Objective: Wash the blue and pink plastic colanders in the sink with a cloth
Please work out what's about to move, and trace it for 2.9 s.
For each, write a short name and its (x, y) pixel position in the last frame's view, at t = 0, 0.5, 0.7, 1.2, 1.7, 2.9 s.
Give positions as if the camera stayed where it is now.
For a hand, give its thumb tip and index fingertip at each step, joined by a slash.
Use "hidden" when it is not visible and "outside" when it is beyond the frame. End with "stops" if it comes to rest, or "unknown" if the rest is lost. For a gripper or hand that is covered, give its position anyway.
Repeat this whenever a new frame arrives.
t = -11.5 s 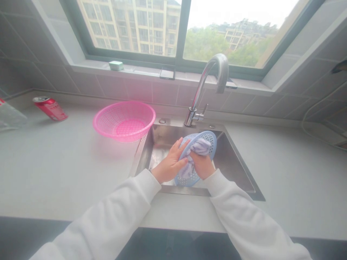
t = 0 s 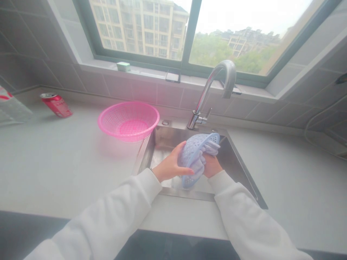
pale lavender cloth: (203, 157) (206, 154) (193, 165) (196, 162) (198, 161) (192, 174)
right hand: (194, 150)/(190, 148) (199, 146)/(194, 145) (185, 161)/(186, 151) (186, 158)/(187, 149) (191, 153)/(188, 147) (181, 170)/(180, 160)

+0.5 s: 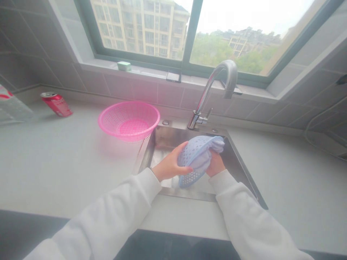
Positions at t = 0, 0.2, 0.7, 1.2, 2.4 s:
pale lavender cloth: (206, 154) (193, 165) (196, 162) (198, 161) (192, 174)
right hand: (199, 147)/(195, 145) (186, 161)/(186, 151) (186, 158)/(187, 149) (192, 153)/(188, 147) (181, 170)/(180, 160)

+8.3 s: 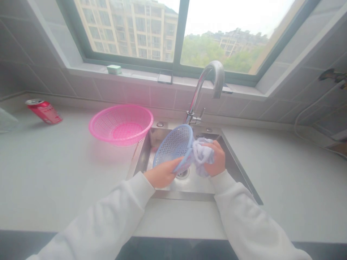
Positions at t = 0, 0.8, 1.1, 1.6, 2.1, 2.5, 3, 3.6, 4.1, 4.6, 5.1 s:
blue plastic colander: (175, 150) (180, 157) (181, 160) (176, 167) (176, 163) (174, 155) (182, 165) (181, 159) (177, 157) (183, 161) (186, 166)
pale lavender cloth: (202, 155) (209, 151) (210, 151) (207, 152) (193, 160) (185, 163) (208, 151) (209, 151) (185, 163) (201, 152) (210, 152)
left hand: (181, 173)/(193, 162) (178, 155)/(184, 149) (180, 161)/(181, 152) (177, 171)/(183, 154) (183, 176)/(191, 158) (187, 170)/(193, 153) (181, 173)/(188, 153) (179, 155)/(177, 149) (183, 166)/(186, 152) (183, 170)/(192, 155) (181, 178)/(191, 161)
right hand: (198, 152)/(197, 149) (210, 143)/(213, 142) (211, 143)/(213, 141) (209, 144)/(210, 143) (191, 159)/(190, 154) (184, 167)/(182, 164) (208, 144)/(208, 142) (210, 144)/(210, 142) (182, 168)/(182, 165) (198, 151)/(197, 149) (206, 146)/(205, 144)

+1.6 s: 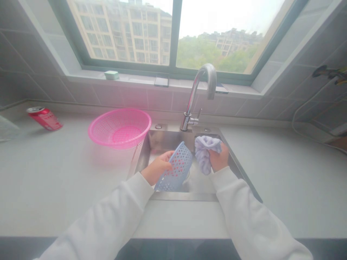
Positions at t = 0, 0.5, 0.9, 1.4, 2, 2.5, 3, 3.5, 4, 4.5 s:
blue plastic colander: (175, 168) (175, 164) (173, 156) (180, 165) (179, 160) (176, 158) (181, 162) (184, 167) (181, 165) (178, 171)
pale lavender cloth: (205, 152) (191, 160) (184, 164) (207, 151) (207, 151) (184, 164) (199, 152) (208, 152) (205, 153) (200, 155)
left hand: (176, 172)/(182, 155) (182, 177)/(190, 159) (185, 171)/(190, 154) (179, 174)/(185, 154) (177, 156)/(176, 150) (181, 167)/(184, 153) (182, 171)/(190, 156) (180, 178)/(189, 161) (175, 180)/(181, 165) (181, 165)/(182, 164)
right hand: (207, 144)/(208, 143) (190, 159)/(189, 155) (182, 168)/(181, 165) (206, 144)/(206, 142) (208, 144)/(208, 142) (181, 169)/(181, 166) (196, 152)/(195, 149) (204, 147)/(203, 144) (202, 146)/(201, 143) (198, 149)/(196, 147)

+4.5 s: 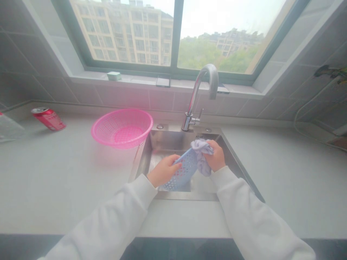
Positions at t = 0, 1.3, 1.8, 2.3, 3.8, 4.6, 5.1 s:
blue plastic colander: (180, 170) (198, 158) (186, 152) (191, 154) (185, 153) (193, 148) (182, 160)
pale lavender cloth: (202, 155) hidden (217, 151) hidden (193, 157) (208, 153) (216, 151)
left hand: (183, 165)/(184, 164) (183, 172)/(181, 172) (170, 164)/(175, 151) (171, 169)/(177, 160) (176, 159)/(172, 167) (169, 153)/(171, 143) unknown

